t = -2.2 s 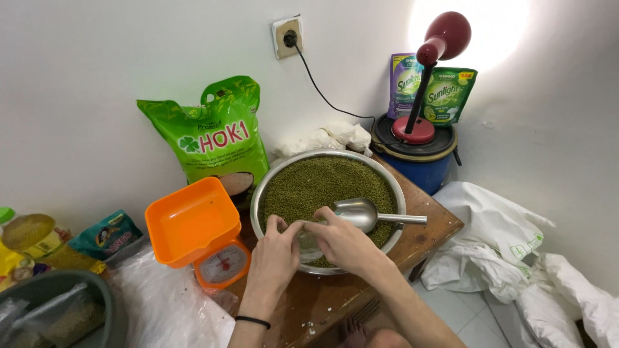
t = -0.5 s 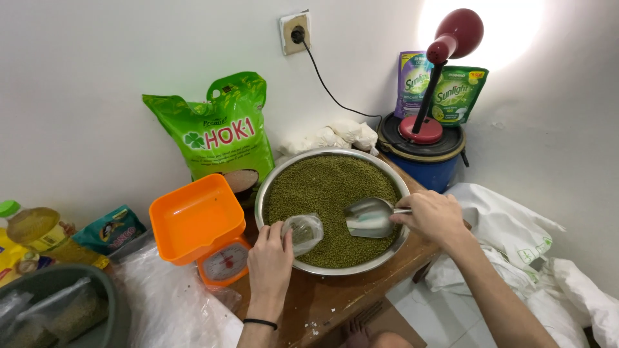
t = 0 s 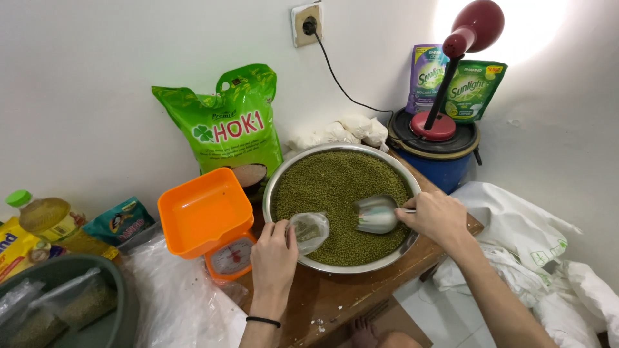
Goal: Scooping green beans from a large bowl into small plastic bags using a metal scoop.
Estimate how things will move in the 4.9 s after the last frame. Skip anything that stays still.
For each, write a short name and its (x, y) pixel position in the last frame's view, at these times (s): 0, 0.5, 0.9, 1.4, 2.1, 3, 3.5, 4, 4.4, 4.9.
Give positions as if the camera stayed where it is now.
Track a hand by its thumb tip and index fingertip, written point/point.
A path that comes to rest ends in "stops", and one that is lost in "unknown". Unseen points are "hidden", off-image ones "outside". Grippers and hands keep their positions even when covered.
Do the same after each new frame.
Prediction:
metal scoop: (385, 215) (377, 214) (381, 212) (385, 206) (374, 214) (347, 211) (384, 190) (382, 218) (380, 217) (377, 219)
left hand: (293, 228)/(288, 222) (300, 227)/(296, 217) (297, 226)/(295, 219) (300, 226)/(294, 216) (302, 221)/(303, 220) (305, 221)/(306, 219) (300, 223)/(299, 218) (293, 228)/(294, 227) stops
right hand: (396, 211)/(402, 209) (387, 208)/(393, 209) (396, 207)/(400, 223) (400, 202)/(406, 222) (394, 208)/(395, 211) (357, 203)/(366, 204) (393, 178)/(408, 194) (395, 217)/(402, 219) (394, 212)/(401, 219) (374, 211)/(373, 207)

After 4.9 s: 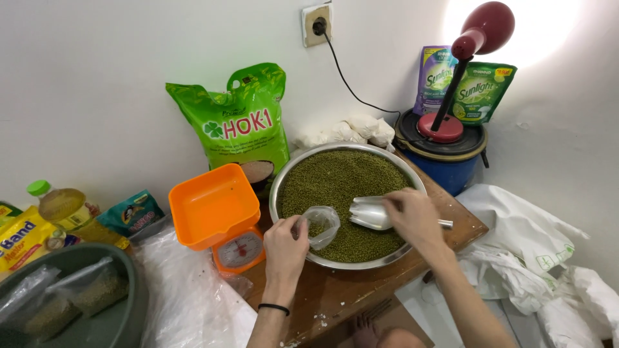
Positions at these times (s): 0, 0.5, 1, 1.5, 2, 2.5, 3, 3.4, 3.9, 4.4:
small clear plastic bag: (321, 226) (318, 225) (319, 220) (289, 180) (205, 188) (211, 210) stops
left hand: (302, 220)/(300, 218) (302, 221)/(289, 216) (303, 219)/(299, 214) (263, 173)/(264, 171) (169, 183)/(172, 180) (177, 209)/(180, 204) (183, 205)/(178, 207) (152, 232)/(148, 228) (126, 300)/(124, 282) (103, 330)/(103, 308)
right hand: (381, 204)/(380, 201) (325, 216)/(323, 208) (329, 217)/(329, 213) (303, 168)/(304, 169) (223, 171)/(222, 170) (228, 193)/(229, 195) (213, 189)/(231, 189) (260, 178)/(272, 189) (296, 208)/(298, 215) (288, 222)/(298, 239)

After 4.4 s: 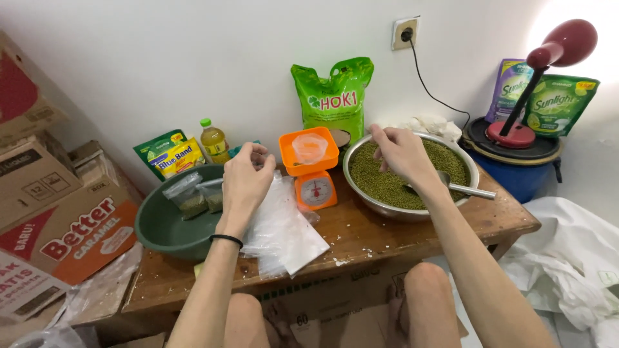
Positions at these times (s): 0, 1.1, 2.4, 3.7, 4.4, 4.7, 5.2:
metal scoop: (444, 181) (444, 181) (444, 181) (439, 178) (433, 177) (433, 177) (438, 167)
small clear plastic bag: (309, 149) (310, 147) (381, 169) (383, 179) stops
left hand: (271, 158)/(268, 154) (299, 134)/(287, 139) (371, 157)/(370, 161) (369, 169)/(369, 174) (372, 168)/(372, 174) stops
right hand: (369, 125)/(370, 149) (314, 136)/(321, 132) (390, 160)/(390, 159) (453, 175)/(458, 181) (443, 173)/(446, 182) (444, 174)/(445, 184) (453, 168)/(465, 187)

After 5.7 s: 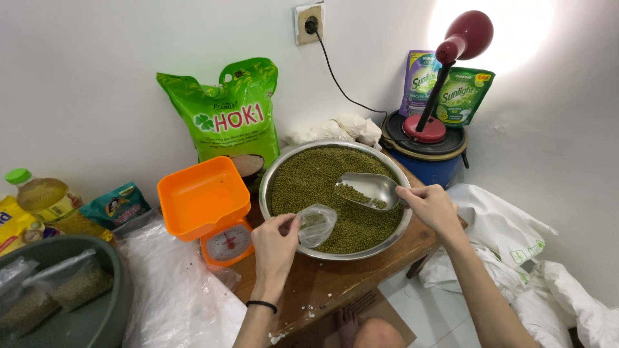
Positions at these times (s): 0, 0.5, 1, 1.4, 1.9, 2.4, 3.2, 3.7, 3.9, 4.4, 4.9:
metal scoop: (378, 192) (373, 200) (363, 200) (361, 202) (383, 184) (368, 206) (379, 202) stops
small clear plastic bag: (316, 225) (316, 223) (321, 227) (327, 225) (323, 223) (321, 225) (322, 226) (317, 227) (315, 213) (240, 178) (202, 193)
left hand: (296, 218)/(297, 217) (295, 215)/(299, 214) (304, 215)/(307, 213) (309, 213)/(313, 211) (303, 215)/(305, 213) (300, 214)/(302, 213) (303, 216)/(305, 215) (299, 222)/(300, 227) (295, 208)/(297, 213) (210, 168)/(209, 173) (169, 194)/(170, 194)
right hand: (399, 191)/(400, 192) (393, 195)/(394, 195) (381, 191)/(380, 191) (381, 191)/(383, 188) (402, 178)/(405, 178) (379, 205)/(381, 208) (331, 214)/(334, 204) (331, 218)/(328, 215) (330, 208)/(326, 207) (251, 168)/(247, 170) (213, 178)/(211, 177)

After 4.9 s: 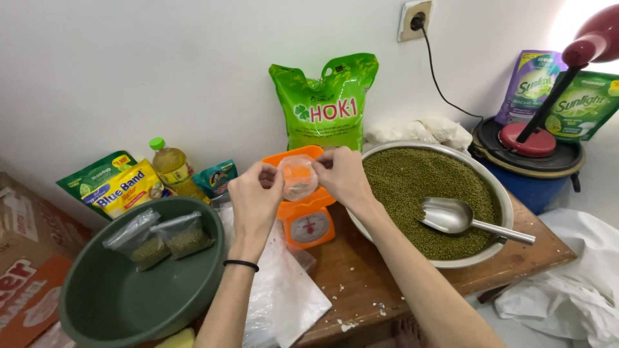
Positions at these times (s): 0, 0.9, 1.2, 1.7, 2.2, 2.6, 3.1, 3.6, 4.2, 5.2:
small clear plastic bag: (298, 178) (301, 186) (302, 184) (302, 184) (302, 184) (302, 184) (302, 184) (301, 184) (323, 156) (409, 226)
left hand: (278, 174)/(278, 174) (278, 186)/(272, 189) (262, 223)/(258, 218) (252, 294)/(248, 277) (249, 330)/(243, 308) (262, 274)/(255, 263) (274, 187)/(270, 193) (286, 172)/(281, 178) (305, 152)/(306, 151) (389, 221)/(387, 222)
right hand: (314, 165)/(311, 164) (328, 169)/(332, 181) (384, 185)/(381, 201) (457, 224)/(439, 228) (464, 252)/(446, 243) (404, 226)/(397, 217) (335, 172)/(338, 171) (311, 175)/(314, 176) (332, 145)/(332, 143) (425, 216)/(423, 213)

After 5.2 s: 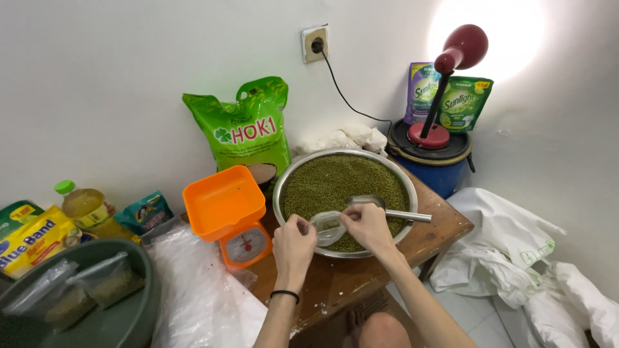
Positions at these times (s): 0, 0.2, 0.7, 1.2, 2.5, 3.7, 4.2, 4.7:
metal scoop: (377, 205) (377, 205) (373, 210) (371, 211) (376, 211) (380, 202) (370, 205) (359, 205)
left hand: (308, 227)/(308, 229) (309, 226)/(309, 225) (311, 225)/(306, 226) (312, 224)/(308, 226) (309, 220)/(311, 223) (310, 219)/(308, 220) (311, 218)/(311, 217) (314, 218)/(313, 216)
right hand: (342, 217)/(340, 214) (341, 221)/(341, 220) (386, 210)/(392, 213) (382, 207)/(390, 212) (386, 201)/(391, 211) (397, 198)/(399, 199) (384, 196)/(385, 197) (372, 194)/(376, 192)

